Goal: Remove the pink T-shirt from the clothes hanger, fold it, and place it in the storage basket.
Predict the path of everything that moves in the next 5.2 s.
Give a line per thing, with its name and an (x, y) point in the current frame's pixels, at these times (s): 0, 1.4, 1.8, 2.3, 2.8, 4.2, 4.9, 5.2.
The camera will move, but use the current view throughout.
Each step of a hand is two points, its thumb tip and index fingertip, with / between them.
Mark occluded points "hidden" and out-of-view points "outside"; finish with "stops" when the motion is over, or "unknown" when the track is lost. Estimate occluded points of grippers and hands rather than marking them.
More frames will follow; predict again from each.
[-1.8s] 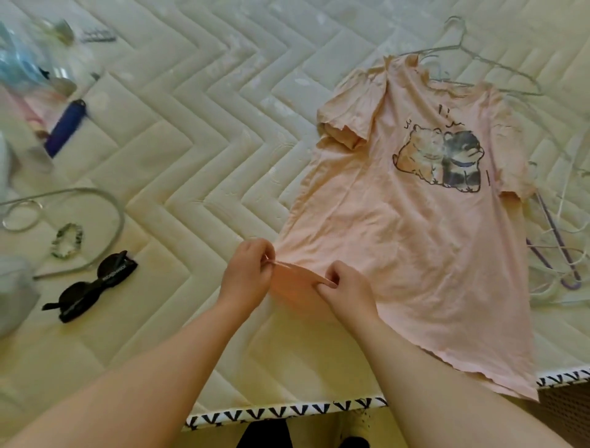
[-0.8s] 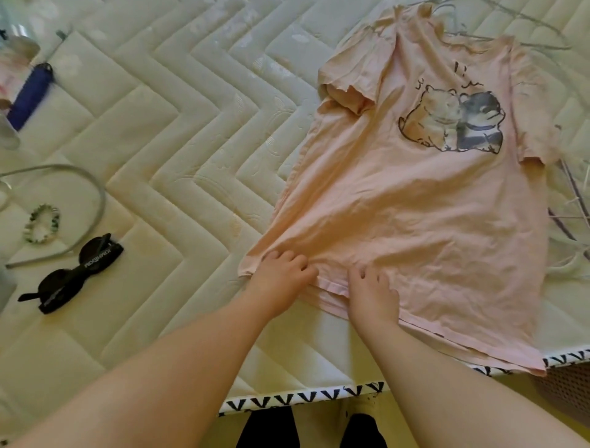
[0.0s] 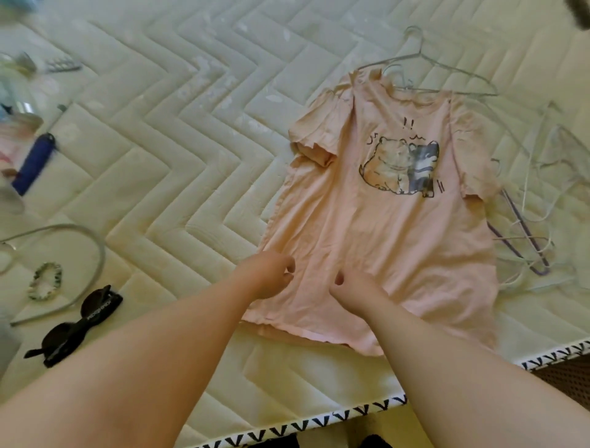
pink T-shirt: (383, 222) (376, 127) (380, 152) (385, 156) (384, 164) (389, 198) (427, 159) (422, 169)
left hand: (294, 268)/(294, 264) (259, 53)/(266, 59) (287, 102)/(251, 111) (275, 96)/(256, 117) (277, 113)/(259, 103) (475, 196)/(468, 173) (513, 139)/(493, 135) (514, 153)/(501, 142)
right hand: (334, 280)/(333, 287) (294, 77)/(286, 71) (305, 119)/(301, 118) (299, 125)/(305, 125) (314, 128)/(314, 126) (476, 193)/(480, 171) (552, 155)/(540, 170) (537, 177)/(532, 183)

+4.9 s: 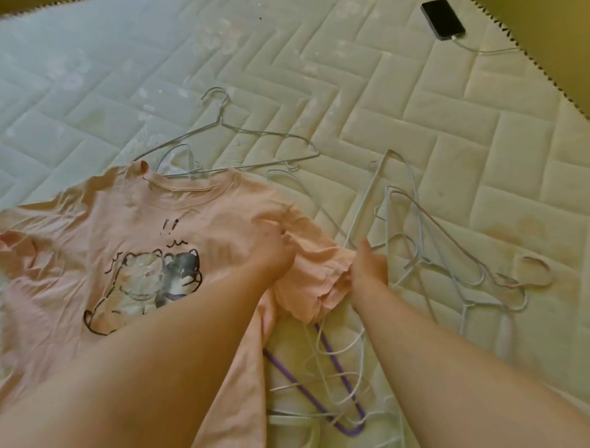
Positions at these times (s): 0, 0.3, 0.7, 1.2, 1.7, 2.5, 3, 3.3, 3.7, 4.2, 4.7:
pink T-shirt: (138, 309) (142, 320) (164, 339) (145, 303) (66, 364) (200, 306) (227, 317) (221, 359) (204, 384) (168, 442) (176, 440)
left hand: (294, 239)/(285, 227) (296, 259)/(294, 236) (149, 260)/(158, 247) (24, 286)/(6, 289) (13, 292)/(35, 286) (232, 308)/(240, 290) (283, 330)/(275, 311) (190, 341)/(200, 314) (105, 406)/(67, 411) outside outside
right hand: (361, 246)/(364, 259) (351, 275)/(355, 278) (212, 259)/(216, 254) (49, 302)/(84, 280) outside/(37, 236) (276, 234)/(279, 237) (335, 272)/(349, 263) (268, 317)/(279, 306) (243, 410)/(274, 394) outside outside

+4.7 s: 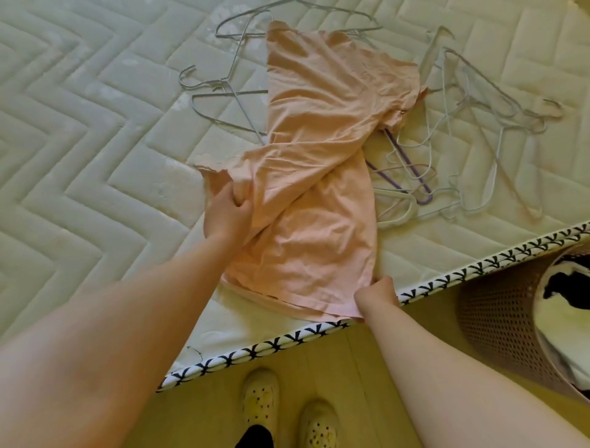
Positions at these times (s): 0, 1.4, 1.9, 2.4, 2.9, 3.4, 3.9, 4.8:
pink T-shirt: (309, 176) (299, 170) (302, 167) (329, 172) (327, 177) (327, 180) (332, 196) (332, 196)
left hand: (249, 192)/(246, 189) (206, 150)/(204, 148) (212, 135)/(210, 114) (356, 290)/(359, 280) (260, 272)/(266, 256) (234, 295)/(238, 291) (260, 325)/(252, 331) (252, 296)/(239, 297)
right hand: (365, 294)/(374, 282) (321, 247)/(332, 242) (335, 261)/(344, 255) (377, 269)/(366, 286) (355, 293)/(359, 292) (375, 310)/(387, 309) (399, 334)/(393, 328) (380, 311)/(405, 302)

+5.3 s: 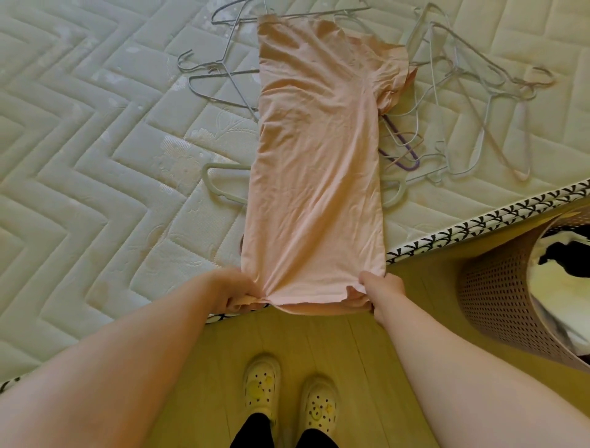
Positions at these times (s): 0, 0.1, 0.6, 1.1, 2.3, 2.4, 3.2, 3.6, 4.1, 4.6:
pink T-shirt: (316, 162) (316, 176) (317, 174) (329, 160) (340, 116) (341, 114) (322, 109) (324, 91) (319, 144) (328, 163)
left hand: (261, 302)/(260, 296) (256, 317)/(251, 314) (281, 216)/(272, 221) (342, 109)/(346, 111) (358, 60)/(365, 54) (362, 59)/(370, 48) (395, 89)/(387, 81) (402, 54)/(394, 66) (325, 87)/(307, 69) (333, 131)/(324, 112)
right hand: (363, 284)/(363, 279) (361, 310)/(363, 302) (381, 235)/(389, 238) (393, 126)/(393, 124) (408, 78)/(404, 81) (425, 73)/(419, 75) (399, 89)/(419, 91) (408, 37)/(399, 46) (329, 115)/(327, 103) (348, 134)/(363, 134)

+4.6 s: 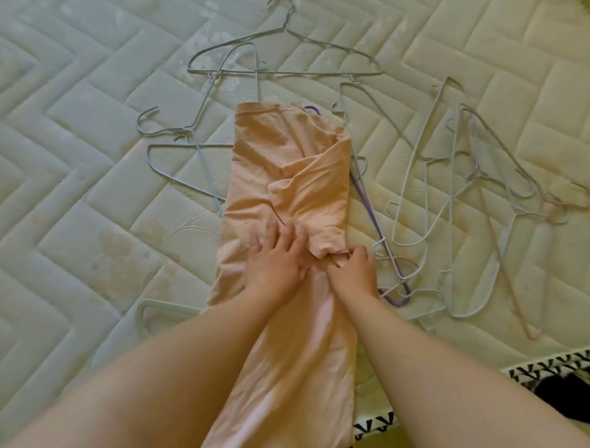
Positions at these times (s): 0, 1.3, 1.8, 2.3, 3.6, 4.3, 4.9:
pink T-shirt: (300, 291) (269, 339) (267, 380) (260, 331) (286, 221) (288, 210) (289, 215)
left hand: (310, 255)/(304, 222) outside/(190, 443) outside (168, 310)/(183, 321) (248, 140)/(233, 139) (248, 148)/(218, 151) (256, 199)/(252, 199)
right hand: (329, 256)/(349, 252) outside outside (358, 319)/(356, 313) (334, 155)/(348, 158) (347, 160)/(369, 169) (323, 194)/(344, 202)

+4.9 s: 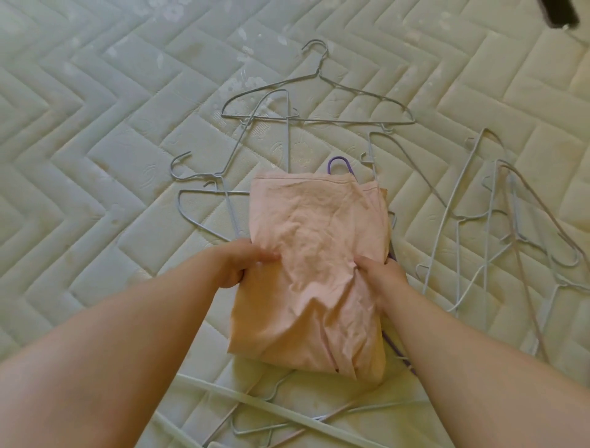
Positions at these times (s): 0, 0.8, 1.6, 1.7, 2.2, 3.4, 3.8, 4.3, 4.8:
pink T-shirt: (313, 272) (299, 311) (300, 306) (300, 309) (328, 323) outside outside outside outside
left hand: (281, 259)/(277, 253) (246, 312)/(225, 312) (266, 290)/(220, 294) (269, 292)/(236, 298) (279, 285)/(263, 273) outside outside outside outside
right hand: (350, 254)/(370, 258) (347, 319)/(363, 315) (334, 293)/(369, 296) (334, 298)/(361, 297) (383, 333)/(396, 326) outside outside outside outside

